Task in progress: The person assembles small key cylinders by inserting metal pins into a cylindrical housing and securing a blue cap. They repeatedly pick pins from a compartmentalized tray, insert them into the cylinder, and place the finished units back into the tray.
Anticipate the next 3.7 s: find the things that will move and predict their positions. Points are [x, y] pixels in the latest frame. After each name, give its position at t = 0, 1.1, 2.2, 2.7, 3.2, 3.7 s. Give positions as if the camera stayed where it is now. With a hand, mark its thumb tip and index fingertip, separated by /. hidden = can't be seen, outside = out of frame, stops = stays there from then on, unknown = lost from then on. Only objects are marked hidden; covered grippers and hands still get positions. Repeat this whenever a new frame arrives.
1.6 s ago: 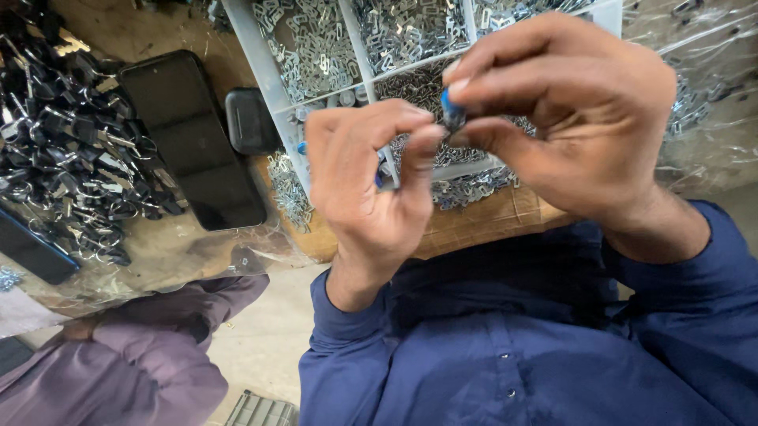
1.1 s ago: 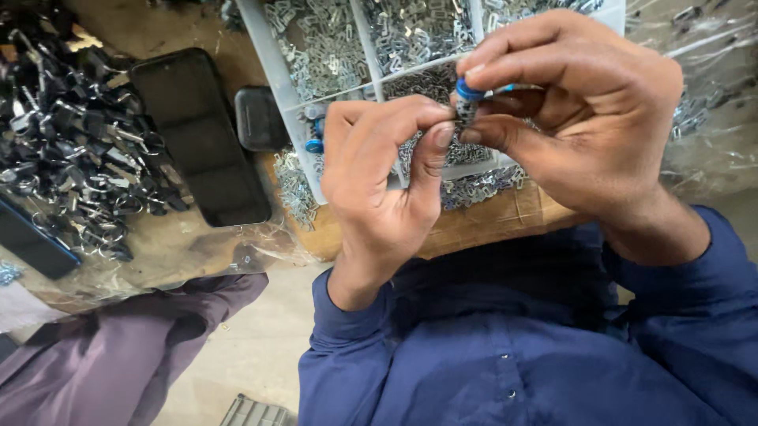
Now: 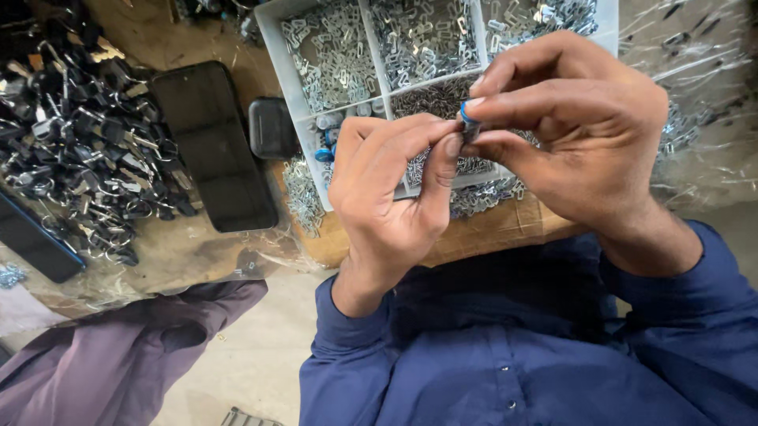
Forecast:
grey lock cylinder with blue cap: [470, 122] [463, 131] [481, 129] [471, 152] [480, 125] [479, 134]
left hand: [452, 137]/[445, 128] [450, 143]/[430, 137] [453, 143]/[430, 138] [459, 146]/[429, 143] [464, 130]/[446, 111] [457, 146]/[435, 143]
right hand: [470, 137]/[480, 107] [470, 145]/[475, 120] [479, 141]/[500, 104] [478, 154]/[499, 133] [483, 138]/[500, 99] [478, 142]/[503, 115]

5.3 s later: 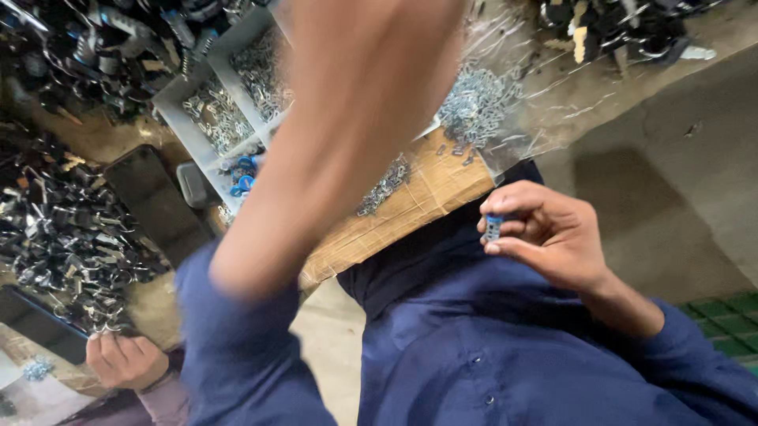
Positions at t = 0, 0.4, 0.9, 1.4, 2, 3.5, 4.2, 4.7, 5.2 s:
grey lock cylinder with blue cap: [493, 227] [572, 179] [529, 146] [459, 233] [432, 238] [434, 231] [419, 255] [413, 263] [414, 249]
black-headed keys on a ring: hidden [473, 249] [487, 150] stops
left hand: [442, 65]/[471, 34] [437, 263]/[438, 246] [390, 237]/[389, 221] [388, 231]/[384, 215] [371, 253]/[357, 251] [414, 234]/[406, 226] [365, 245]/[342, 226] [376, 246]/[346, 219] [383, 270]/[374, 264]
right hand: [496, 244]/[496, 212] [560, 197]/[582, 162] [522, 164]/[538, 122] [460, 250]/[457, 223] [439, 256]/[431, 219] [442, 247]/[435, 215] [425, 263]/[413, 239] [422, 273]/[409, 250] [423, 262]/[412, 235]

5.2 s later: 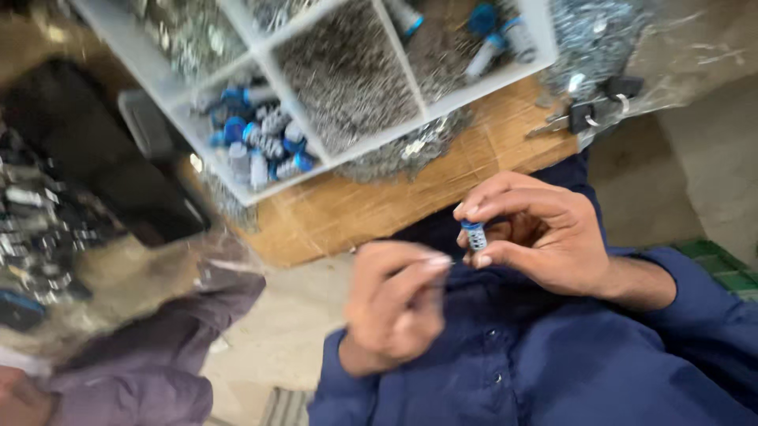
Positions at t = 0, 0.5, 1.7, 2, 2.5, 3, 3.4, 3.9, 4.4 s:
grey lock cylinder with blue cap: [475, 235] [500, 269] [510, 219] [498, 271] [538, 217] [457, 234] [359, 278] [340, 271] [325, 270]
left hand: [436, 264]/[434, 263] [487, 253]/[502, 231] [502, 222]/[517, 220] [508, 270]/[505, 238] [481, 215]/[502, 193] [432, 266]/[451, 254] [265, 265]/[245, 270] [266, 269]/[199, 242] [206, 319]/[195, 319]
right hand: [484, 252]/[475, 219] [511, 286]/[502, 255] [514, 238]/[517, 200] [509, 284]/[499, 260] [535, 235]/[543, 199] [465, 250]/[457, 220] [371, 291]/[349, 266] [353, 284]/[325, 256] [336, 289]/[313, 254]

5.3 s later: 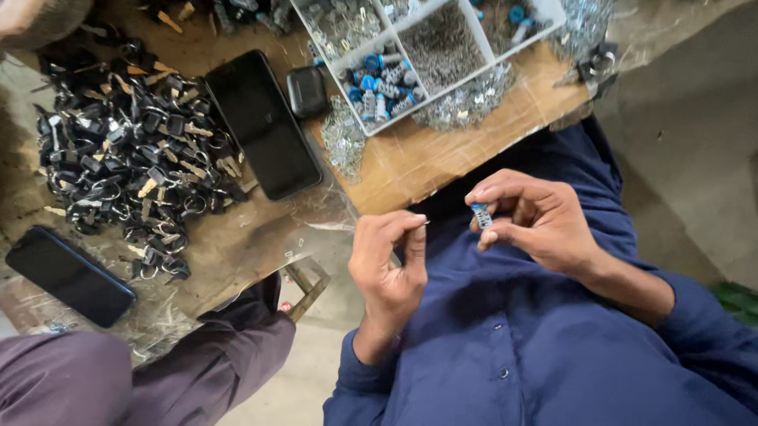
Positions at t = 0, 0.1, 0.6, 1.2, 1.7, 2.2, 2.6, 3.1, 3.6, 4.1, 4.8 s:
grey lock cylinder with blue cap: [482, 215] [484, 213] [499, 191] [683, 48] outside [517, 65] [560, 48] hidden hidden hidden hidden
black-headed keys on a ring: [596, 64] [596, 64] [596, 64] [596, 64] [540, 95] [449, 134] [498, 111] hidden hidden hidden hidden
left hand: [422, 223]/[417, 220] [444, 227]/[436, 222] [497, 210]/[516, 189] [625, 72]/[627, 38] [561, 48]/[527, 6] [480, 95]/[455, 104] [552, 44]/[520, 56] outside outside outside outside
right hand: [486, 231]/[479, 204] [488, 229]/[481, 203] [513, 203]/[497, 181] [695, 41]/[690, 25] outside [523, 71]/[525, 42] [556, 71]/[563, 42] outside outside outside outside

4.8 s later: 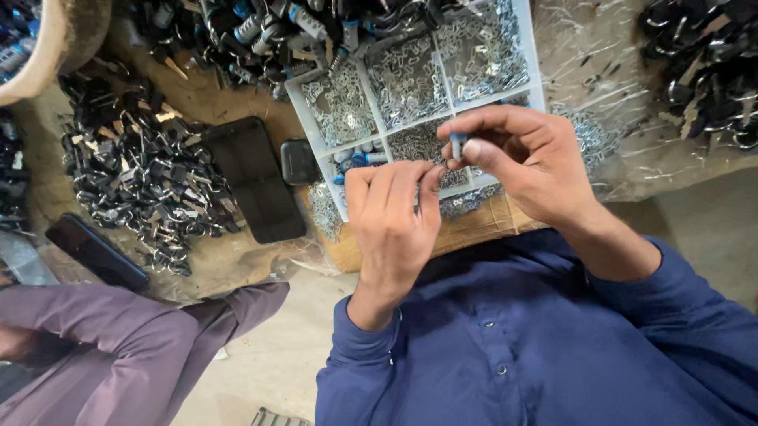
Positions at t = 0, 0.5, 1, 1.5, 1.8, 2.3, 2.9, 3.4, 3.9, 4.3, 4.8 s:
grey lock cylinder with blue cap: [457, 147] [479, 130] [470, 153] [473, 162] [471, 164] [470, 161] [470, 139] [461, 157] stops
left hand: [436, 170]/[430, 167] [446, 159]/[433, 144] [451, 164]/[441, 157] [453, 169]/[437, 161] [453, 169]/[432, 169] [453, 169]/[422, 178] [445, 150]/[438, 143] [449, 156]/[443, 152] [454, 159]/[444, 153] [453, 163]/[444, 160] [445, 161]/[439, 157]
right hand: [467, 154]/[455, 131] [478, 154]/[474, 116] [475, 171]/[480, 138] [480, 170]/[485, 148] [476, 174]/[482, 152] [477, 168]/[480, 147] [474, 156]/[477, 125] [468, 164]/[470, 144] [468, 166]/[466, 147] [470, 166]/[469, 140] [470, 170]/[471, 143]

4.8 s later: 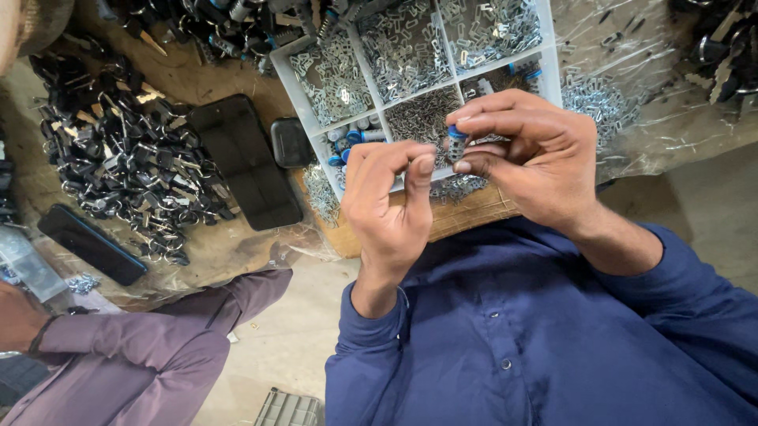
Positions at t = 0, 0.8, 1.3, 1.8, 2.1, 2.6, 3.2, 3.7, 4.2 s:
grey lock cylinder with blue cap: [456, 142] [472, 110] [461, 123] [461, 133] [465, 121] [469, 122] [469, 117] [465, 120] [465, 130]
left hand: [434, 151]/[427, 147] [439, 134]/[431, 129] [434, 139]/[424, 128] [446, 148]/[432, 148] [438, 130]/[428, 122] [451, 136]/[452, 123] [450, 130]/[438, 129] [440, 140]/[432, 133] [450, 144]/[440, 139]
right hand: [463, 158]/[463, 129] [474, 137]/[478, 96] [467, 139]/[470, 108] [459, 148]/[472, 127] [468, 140]/[475, 103] [473, 135]/[480, 108] [474, 131]/[478, 98] [470, 134]/[473, 110] [467, 140]/[479, 120]

